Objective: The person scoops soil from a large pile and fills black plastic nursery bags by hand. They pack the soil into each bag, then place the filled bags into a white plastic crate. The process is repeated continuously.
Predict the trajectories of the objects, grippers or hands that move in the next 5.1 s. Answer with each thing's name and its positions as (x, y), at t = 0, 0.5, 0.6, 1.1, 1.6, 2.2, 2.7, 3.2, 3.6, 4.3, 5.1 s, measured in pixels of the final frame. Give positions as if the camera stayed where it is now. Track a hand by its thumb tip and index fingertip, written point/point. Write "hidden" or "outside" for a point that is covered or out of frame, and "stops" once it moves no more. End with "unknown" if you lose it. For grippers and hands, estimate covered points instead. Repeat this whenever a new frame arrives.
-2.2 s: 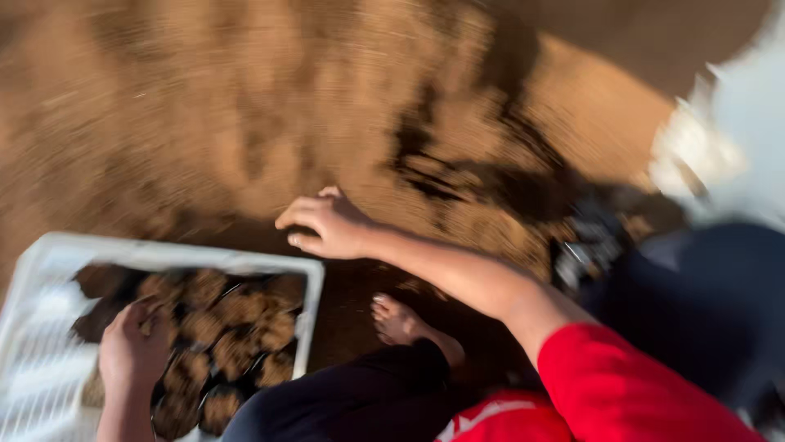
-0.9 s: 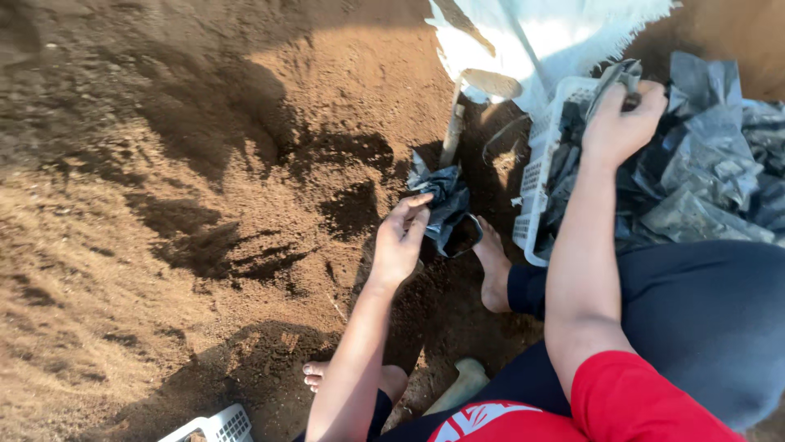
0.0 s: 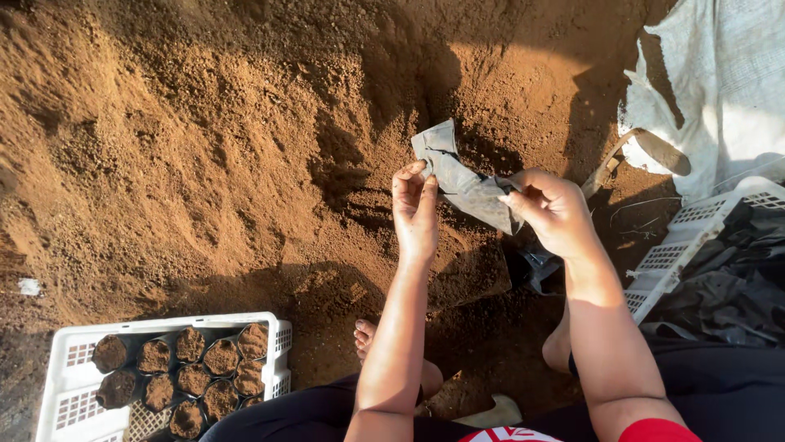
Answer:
black plastic nursery bag: (466, 182) (455, 156) (465, 162) (504, 173) (484, 197) (585, 185) (622, 215) stops
black plastic nursery bag: hidden hidden hidden hidden hidden hidden (770, 257) (545, 193) (494, 162) (474, 169) (457, 191)
left hand: (436, 179)/(424, 165) (446, 178)/(444, 169) (446, 183)/(444, 168) (462, 191)/(474, 187) (445, 187)/(455, 181) (506, 214)/(512, 201) (527, 231)/(534, 219) (559, 238)/(535, 191) (496, 204)/(499, 183) (458, 203)/(435, 183) (430, 187)/(415, 200)
right hand: (504, 197)/(505, 190) (502, 195)/(507, 186) (484, 207)/(500, 185) (523, 194)/(538, 178) (584, 167)/(569, 160) (699, 173)/(708, 167) (761, 250)/outside (575, 169)/(591, 168) (503, 211)/(526, 161) (492, 191)/(511, 177) (483, 187)/(502, 181)

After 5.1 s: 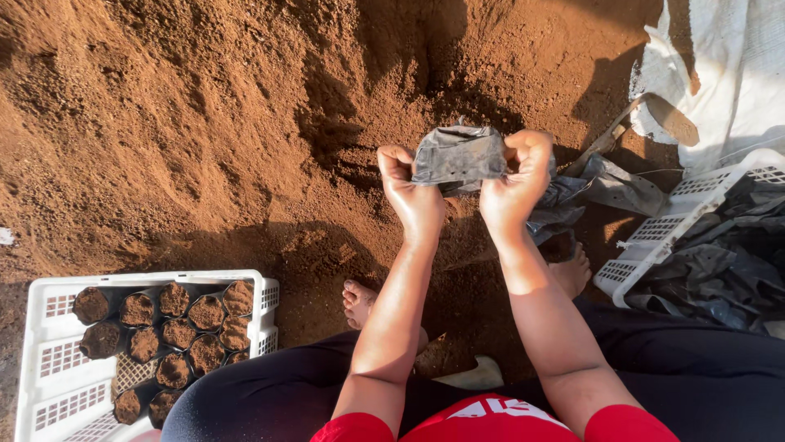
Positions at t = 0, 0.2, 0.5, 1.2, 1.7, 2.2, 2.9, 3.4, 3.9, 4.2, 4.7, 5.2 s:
black plastic nursery bag: (459, 157) (458, 159) (457, 162) (585, 141) stops
black plastic nursery bag: hidden hidden hidden hidden (686, 154) (467, 152) (433, 166) (445, 177) (446, 170) (464, 124) (530, 136) (540, 155)
white plastic crate of empty bags: (709, 246) (709, 246) (709, 246) (709, 246) (709, 246) (709, 246) (709, 246) (709, 246) (709, 246) (709, 246) (709, 246) outside
left hand: (430, 152)/(414, 166) (435, 157)/(423, 176) (432, 153)/(425, 176) (604, 213)/(584, 177) (632, 189)/(636, 170) (435, 158)/(430, 152) (407, 164)/(368, 164) (408, 168)/(395, 190) (408, 161)/(401, 181) (441, 147)/(424, 139) (530, 154)/(498, 117) (669, 292)/(665, 262)
right hand: (487, 154)/(507, 148) (482, 150)/(498, 156) (478, 148)/(494, 158) (774, 171)/outside (689, 148)/(710, 147) (477, 153)/(492, 146) (429, 154)/(450, 148) (454, 154)/(482, 174) (465, 152)/(486, 170) (475, 153)/(496, 135) (670, 178)/(660, 143) outside

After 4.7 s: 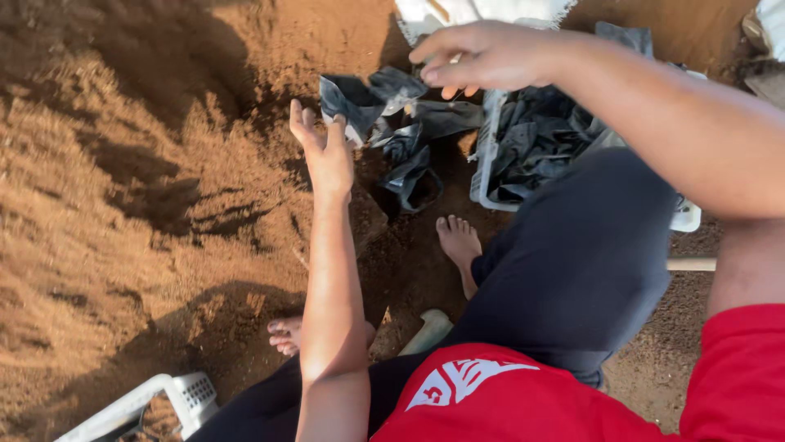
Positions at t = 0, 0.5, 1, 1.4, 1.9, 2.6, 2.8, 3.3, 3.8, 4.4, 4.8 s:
black plastic nursery bag: (350, 104) (364, 115) stops
white plastic crate of empty bags: (583, 141) (638, 143) (578, 135) (555, 123) (444, 133) stops
flat black plastic nursery bag: (623, 39) (623, 39) (623, 39) (498, 1) (346, 22) (406, 63) (417, 70) stops
black plastic nursery bag: hidden hidden (557, 105) (557, 105) (537, 91) (507, 70) (494, 32) (324, 77) (147, 191) (110, 236) (199, 211)
left hand: (341, 120)/(297, 103) (524, 169)/(511, 147) (462, 151)/(455, 133) (430, 108)/(411, 88) (301, 105)/(300, 106) (490, 100)/(474, 84) (479, 71)/(479, 70) (302, 97)/(284, 92) (199, 206)/(165, 200) (161, 247)/(118, 266) (219, 220)/(215, 245)
right hand: (434, 83)/(420, 59) (641, 126)/(687, 90) (623, 76)/(665, 52) outside outside (533, 43)/(538, 43) outside (351, 70)/(355, 61) (201, 184)/(220, 182) (168, 217)/(169, 199) (221, 196)/(239, 198)

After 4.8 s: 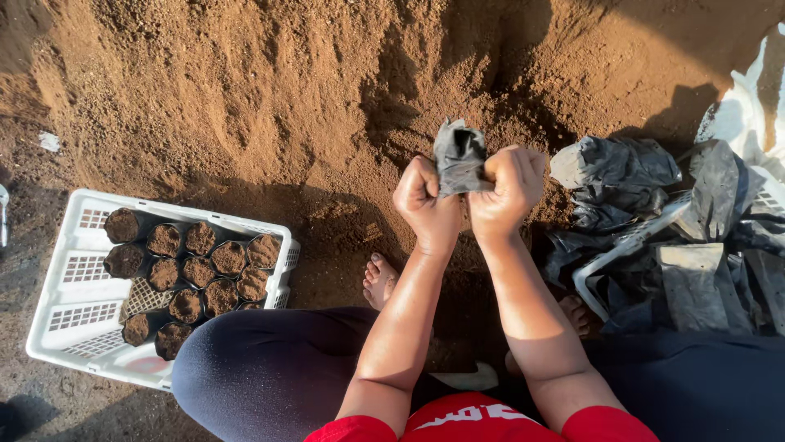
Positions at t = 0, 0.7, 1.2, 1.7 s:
black plastic nursery bag: (461, 157) (446, 148) (464, 150) (457, 170)
left hand: (446, 168)/(430, 184) (436, 158)/(427, 154) (443, 172)/(430, 152) (441, 169)/(422, 182)
right hand: (475, 155)/(492, 171) (472, 155)/(483, 157) (471, 151)/(501, 148) (464, 160)/(492, 184)

